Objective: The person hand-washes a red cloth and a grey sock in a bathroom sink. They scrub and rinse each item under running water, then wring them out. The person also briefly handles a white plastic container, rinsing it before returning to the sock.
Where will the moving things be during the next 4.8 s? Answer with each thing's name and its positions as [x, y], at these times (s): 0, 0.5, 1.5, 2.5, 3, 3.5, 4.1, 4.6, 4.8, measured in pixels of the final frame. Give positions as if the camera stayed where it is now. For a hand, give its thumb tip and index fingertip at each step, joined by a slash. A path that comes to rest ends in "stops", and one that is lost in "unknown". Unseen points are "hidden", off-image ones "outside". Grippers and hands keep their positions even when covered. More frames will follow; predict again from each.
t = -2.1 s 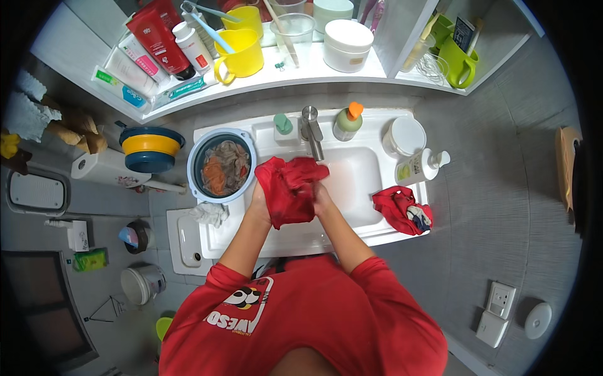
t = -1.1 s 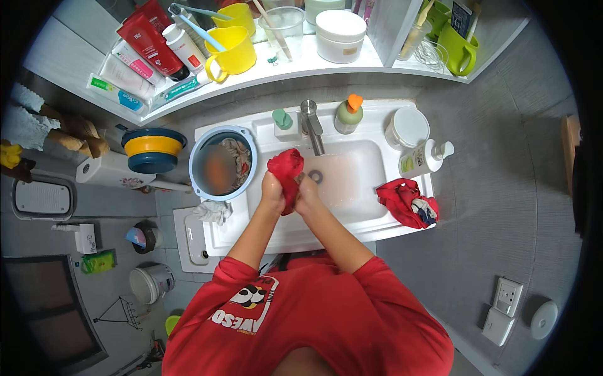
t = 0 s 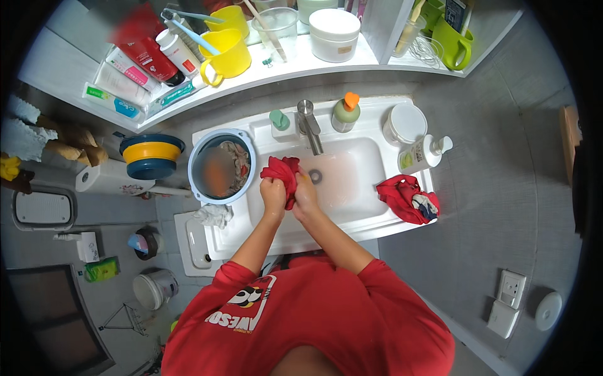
wet red cloth: [284, 175] [280, 185] [303, 183] [294, 191] [287, 201] [295, 201] [301, 193] [308, 193] [302, 202]
left hand: [277, 176]/[284, 172] [270, 175]/[278, 174] [268, 171]/[297, 167] [269, 192]/[272, 186] [279, 179]/[287, 185] [285, 192]/[294, 195] [285, 185]/[296, 177] [297, 174]/[310, 176] [291, 174]/[305, 173]
right hand: [296, 172]/[289, 165] [310, 175]/[309, 173] unknown

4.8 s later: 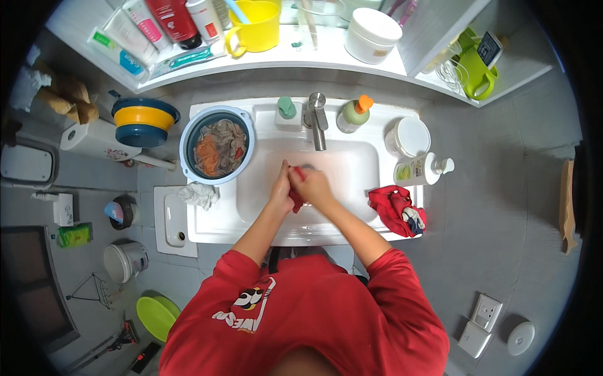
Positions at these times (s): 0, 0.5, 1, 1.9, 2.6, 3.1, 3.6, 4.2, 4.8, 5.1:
wet red cloth: [296, 196] [304, 190] [308, 208] [300, 204] [304, 183] [302, 185] [289, 187] [298, 212] [296, 206] [314, 186]
left hand: [289, 164]/[304, 167] [303, 167]/[315, 170] [303, 165]/[314, 168] [299, 177]/[309, 179] [293, 176]/[297, 172] [288, 169]/[298, 169] [283, 152]/[296, 158] [286, 156]/[301, 158] [278, 142]/[298, 147] [284, 150]/[299, 151]
right hand: [291, 171]/[296, 178] [296, 158]/[304, 166] [287, 168]/[292, 170] [289, 173]/[295, 180] [317, 153]/[307, 166] [308, 160]/[299, 174] [284, 161]/[282, 172] [271, 165]/[278, 169] stops

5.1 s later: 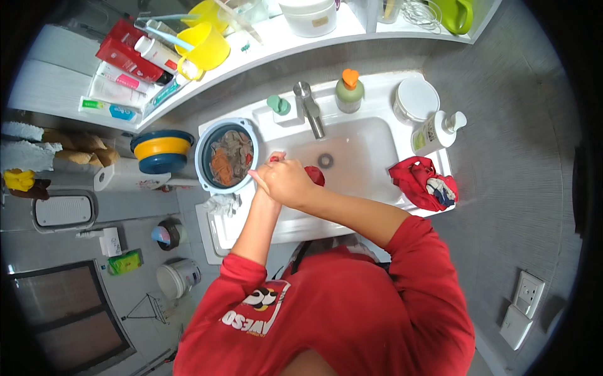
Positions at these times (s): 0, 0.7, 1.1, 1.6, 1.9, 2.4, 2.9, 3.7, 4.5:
wet red cloth: [314, 175] [296, 175] [294, 174] [285, 181] [294, 183] [297, 178] [295, 181] [295, 168] [275, 150]
left hand: [275, 147]/[290, 144] [265, 145]/[282, 146] [270, 161]/[280, 155] [259, 155]/[271, 158] [268, 154]/[278, 161] [286, 146]/[298, 151] [286, 143]/[303, 145] [262, 141]/[280, 145] [229, 131]/[246, 132]
right hand: [261, 164]/[272, 167] [298, 130]/[295, 157] [291, 144]/[290, 160] [289, 175]/[289, 174] [294, 177]/[293, 180] [284, 146]/[296, 156] [274, 147]/[284, 152] [296, 130]/[295, 151] [309, 132]/[301, 137]

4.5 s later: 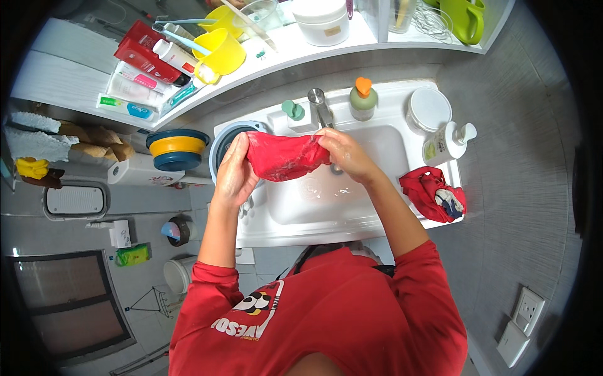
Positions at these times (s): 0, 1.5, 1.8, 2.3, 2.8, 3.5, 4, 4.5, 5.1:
wet red cloth: [285, 156] [310, 201] [297, 179] [294, 186] [344, 178] [332, 171] [308, 177] [303, 178] [310, 188]
left hand: [242, 136]/[258, 138] [284, 149]/[296, 163] [268, 149]/[275, 161] [274, 158]/[285, 163] [286, 151]/[297, 151] [299, 153]/[316, 157] [284, 147]/[301, 151] [263, 146]/[275, 155] [285, 147]/[291, 163]
right hand: [320, 140]/[311, 144] [290, 180]/[287, 185] [310, 162]/[315, 176] [298, 158]/[301, 172] [273, 164]/[286, 166] [274, 161]/[290, 166] [310, 129]/[311, 154] [311, 170]/[322, 179] [304, 157]/[300, 173]

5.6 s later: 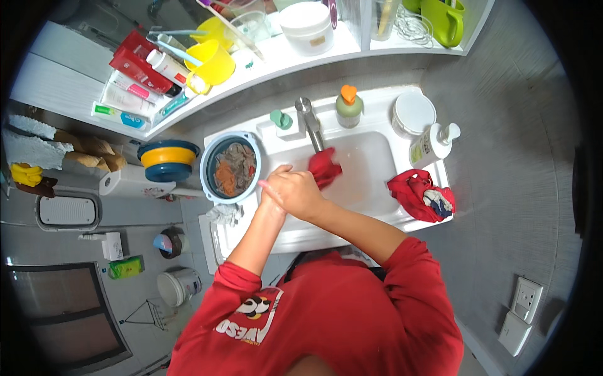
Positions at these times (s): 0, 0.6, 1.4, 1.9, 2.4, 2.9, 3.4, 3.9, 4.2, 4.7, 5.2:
wet red cloth: [323, 168] [326, 165] [328, 178] [304, 170] [301, 182] [284, 179] [285, 172] [293, 174] [304, 186] [298, 197] [294, 186]
left hand: [280, 165]/[292, 166] [280, 160]/[296, 165] [276, 157]/[285, 157] [270, 146]/[286, 151] [269, 190]/[277, 187] [246, 155]/[255, 151] [227, 144]/[239, 143] [254, 159]/[266, 154] [271, 159]/[282, 156] [290, 163]/[300, 169] [262, 166]/[272, 182]
right hand: [264, 185]/[275, 190] [265, 182]/[276, 185] [266, 176]/[282, 182] [302, 126]/[311, 147] [297, 130]/[305, 156] [292, 135]/[304, 156] [323, 128]/[313, 142] [304, 136]/[298, 143] [290, 158]/[289, 162] [280, 158]/[288, 164] [300, 153]/[289, 159]

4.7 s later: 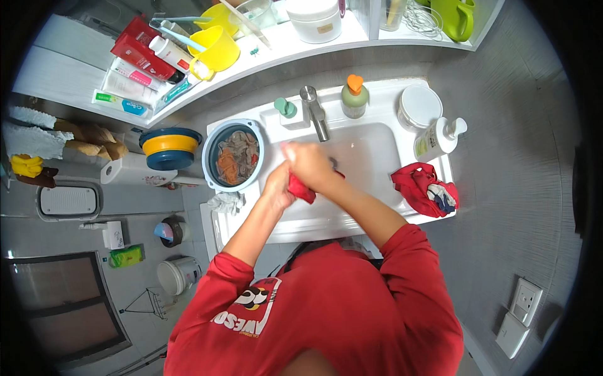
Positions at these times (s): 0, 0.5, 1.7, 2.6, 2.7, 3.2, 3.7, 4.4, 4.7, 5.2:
wet red cloth: [301, 188] [296, 176] [294, 165] [281, 164] [283, 163] [305, 179] [315, 191] [310, 166] [308, 172] [333, 181]
left hand: [293, 153]/[303, 159] [264, 155]/[273, 172] [259, 164]/[255, 162] [244, 142]/[249, 143] [253, 151]/[256, 147] [280, 148]/[294, 154] [298, 158]/[312, 168] [276, 155]/[285, 154] [314, 161]/[315, 167] [315, 178]/[316, 182]
right hand: [283, 147]/[291, 154] [303, 143]/[292, 148] [310, 143]/[310, 144] [289, 138]/[283, 138] [288, 138]/[283, 140] [295, 150]/[298, 155] [301, 150]/[310, 158] [331, 173]/[327, 167] [295, 189]/[301, 183] [350, 177]/[357, 158]

